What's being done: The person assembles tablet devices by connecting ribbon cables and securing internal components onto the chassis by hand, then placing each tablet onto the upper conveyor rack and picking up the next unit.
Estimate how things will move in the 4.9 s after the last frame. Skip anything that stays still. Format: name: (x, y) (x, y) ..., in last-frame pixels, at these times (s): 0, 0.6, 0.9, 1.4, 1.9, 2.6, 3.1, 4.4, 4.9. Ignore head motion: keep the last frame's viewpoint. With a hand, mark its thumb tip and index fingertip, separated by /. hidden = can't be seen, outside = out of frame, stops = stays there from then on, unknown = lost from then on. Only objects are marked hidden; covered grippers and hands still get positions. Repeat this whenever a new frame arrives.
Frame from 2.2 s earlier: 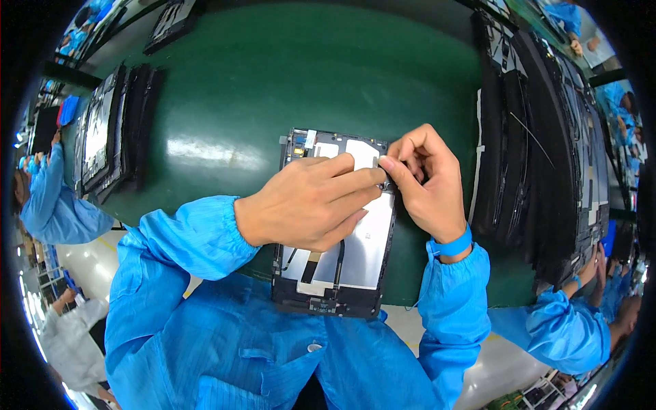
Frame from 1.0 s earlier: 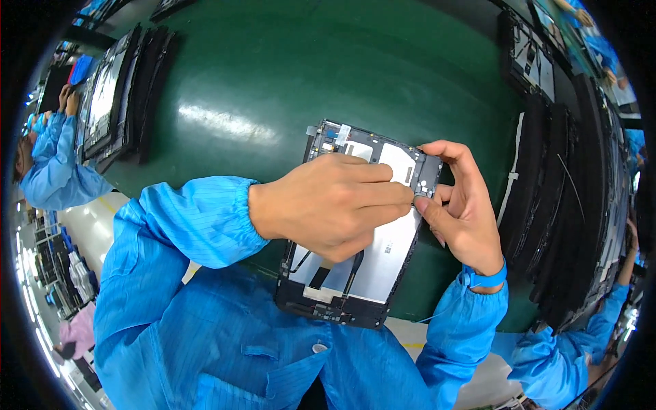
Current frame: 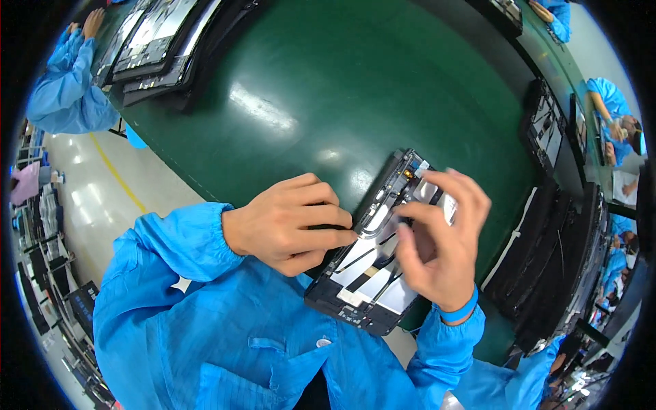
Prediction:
open tablet chassis with ribbon cables: (382, 246) (360, 240) (370, 228) (393, 224) (407, 221) (408, 214) (413, 212) (401, 147) (380, 30)
open tablet chassis with ribbon cables: (545, 125) (545, 125) (545, 125) (545, 125) (545, 125) (545, 125) (545, 125) (478, 48) (498, 30)
left hand: (319, 244)/(351, 236) (308, 264)/(338, 257) (310, 267)/(332, 256) (325, 247)/(338, 236) (330, 235)/(347, 226) (356, 211)/(363, 205) (357, 191)/(380, 188) (306, 244)/(365, 225) (325, 83)/(369, 52)
right hand: (409, 232)/(412, 213) (385, 249)/(380, 243) (389, 235)/(384, 223) (396, 217)/(397, 202) (401, 225)/(398, 205) (406, 200)/(406, 190) (414, 191)/(420, 172) (460, 95)/(480, 74) (480, 67)/(490, 46)

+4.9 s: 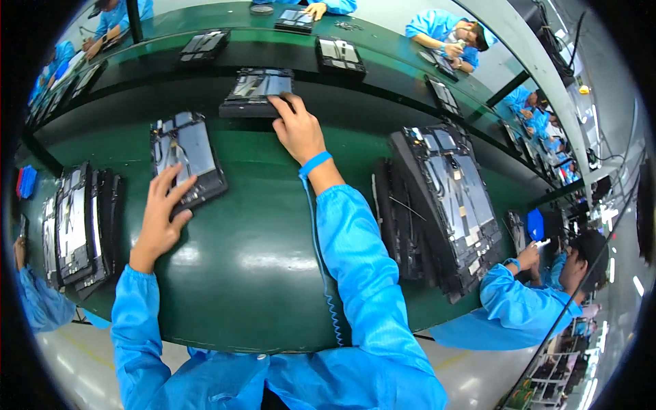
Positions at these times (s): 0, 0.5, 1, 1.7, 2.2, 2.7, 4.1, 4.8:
open tablet chassis with ribbon cables: (188, 159) (189, 107) (126, 146) stops
open tablet chassis with ribbon cables: (259, 90) (250, 204) (227, 262) (219, 259) (220, 260) (217, 264) (222, 268) (231, 269)
left hand: (182, 217)/(192, 178) (203, 135)/(209, 111) (236, 232)/(254, 190) (234, 250)/(256, 202) (233, 246)/(264, 207) (232, 251)/(267, 206) (235, 243)/(260, 196) (235, 253)/(240, 241)
right hand: (276, 118)/(272, 96) (299, 252)/(288, 232) (303, 243)/(281, 216) (275, 244)/(270, 234) (278, 247)/(275, 237) (272, 232)/(279, 229) (271, 253)/(283, 250) (280, 242)/(295, 242)

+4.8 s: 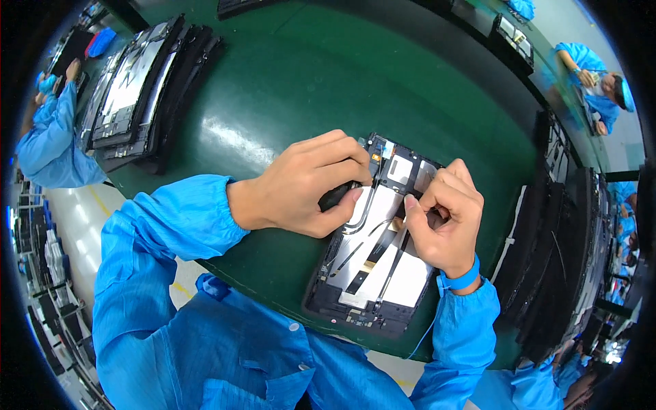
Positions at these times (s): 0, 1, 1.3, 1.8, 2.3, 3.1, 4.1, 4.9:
left hand: (346, 193)/(363, 183) (393, 197)/(428, 152) (370, 194)/(416, 168) (382, 222)/(375, 214) (397, 223)/(426, 212) (411, 223)/(433, 212) (404, 222)/(428, 213) (409, 210)/(420, 201)
right hand: (409, 208)/(428, 218) (439, 213)/(450, 226) (442, 212)/(451, 226) (443, 212)/(453, 225) (444, 213)/(454, 226) (443, 183)/(451, 186) (438, 214)/(454, 166) (438, 206)/(461, 157)

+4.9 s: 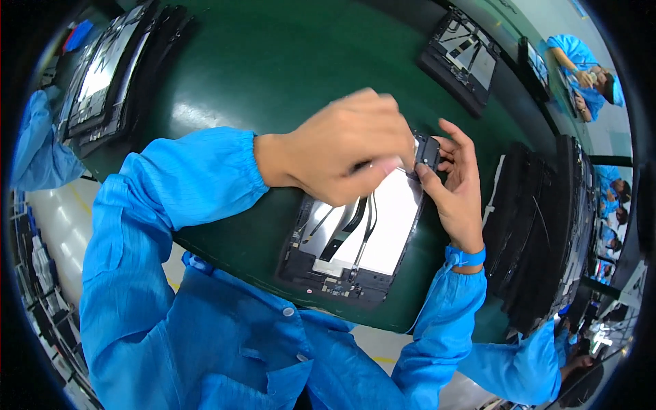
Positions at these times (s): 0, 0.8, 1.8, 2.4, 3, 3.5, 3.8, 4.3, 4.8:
left hand: (384, 172)/(394, 163) (285, 252)/(299, 230) (302, 238)/(300, 213) (306, 213)/(299, 193) (305, 207)/(313, 183) (301, 207)/(302, 182) (311, 180)/(322, 158) (311, 175)/(333, 143) (305, 308)/(344, 286)
right hand: (415, 172)/(437, 123) (329, 226)/(336, 214) (345, 194)/(340, 187) (362, 174)/(347, 163) (347, 155)/(338, 145) (348, 153)/(339, 141) (350, 146)/(345, 133) (358, 137)/(362, 117) (358, 138)/(363, 120)

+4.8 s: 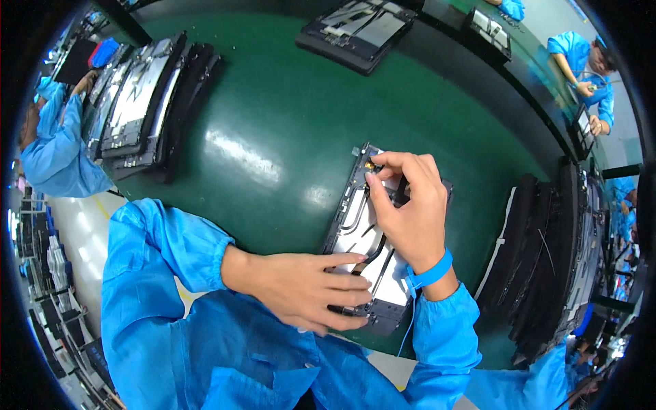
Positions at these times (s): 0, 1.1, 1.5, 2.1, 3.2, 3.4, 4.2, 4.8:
open tablet chassis with ribbon cables: (384, 241) (428, 56) stops
open tablet chassis with ribbon cables: (357, 31) (323, 13) (300, 123) (384, 307) (374, 282) stops
left hand: (323, 332)/(360, 314) (321, 16)/(308, 25) (251, 110)/(258, 105) (366, 225)/(344, 212) (349, 242)/(356, 221) (355, 243)/(356, 220) (356, 241)/(356, 219) (345, 248)/(355, 238)
right hand: (374, 180)/(378, 163) (423, 161)/(428, 142) (441, 195)/(446, 185) (425, 225)/(429, 217) (412, 235)/(420, 239) (413, 235)/(421, 239) (410, 239)/(420, 245) (410, 251)/(423, 253)

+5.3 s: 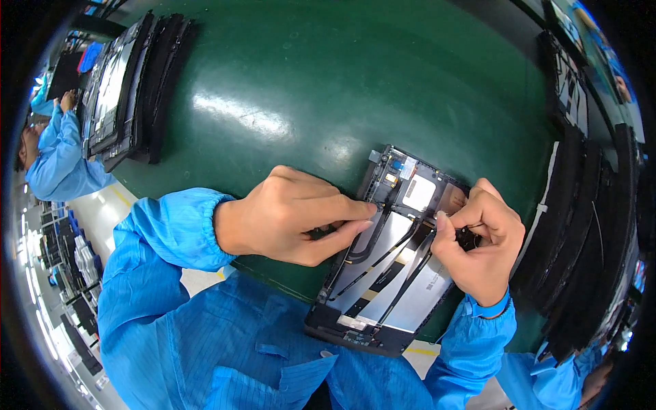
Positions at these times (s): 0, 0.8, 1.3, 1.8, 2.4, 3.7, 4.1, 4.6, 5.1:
open tablet chassis with ribbon cables: (386, 252) (384, 256) (385, 256) (384, 255) (384, 256) (396, 256) stops
left hand: (352, 219)/(371, 212) (355, 221)/(373, 204) (357, 221)/(371, 206) (353, 221)/(397, 203) (349, 225)/(374, 223) (373, 253)/(373, 210) (383, 236)/(426, 189) (372, 252)/(440, 246) (383, 249)/(444, 243)
right hand: (437, 227)/(456, 233) (435, 191)/(447, 204) (427, 239)/(442, 243) (425, 227)/(440, 233) (429, 240)/(444, 245) (445, 250)/(456, 253) (460, 247)/(474, 261) (460, 245)/(477, 257) (459, 250)/(477, 259)

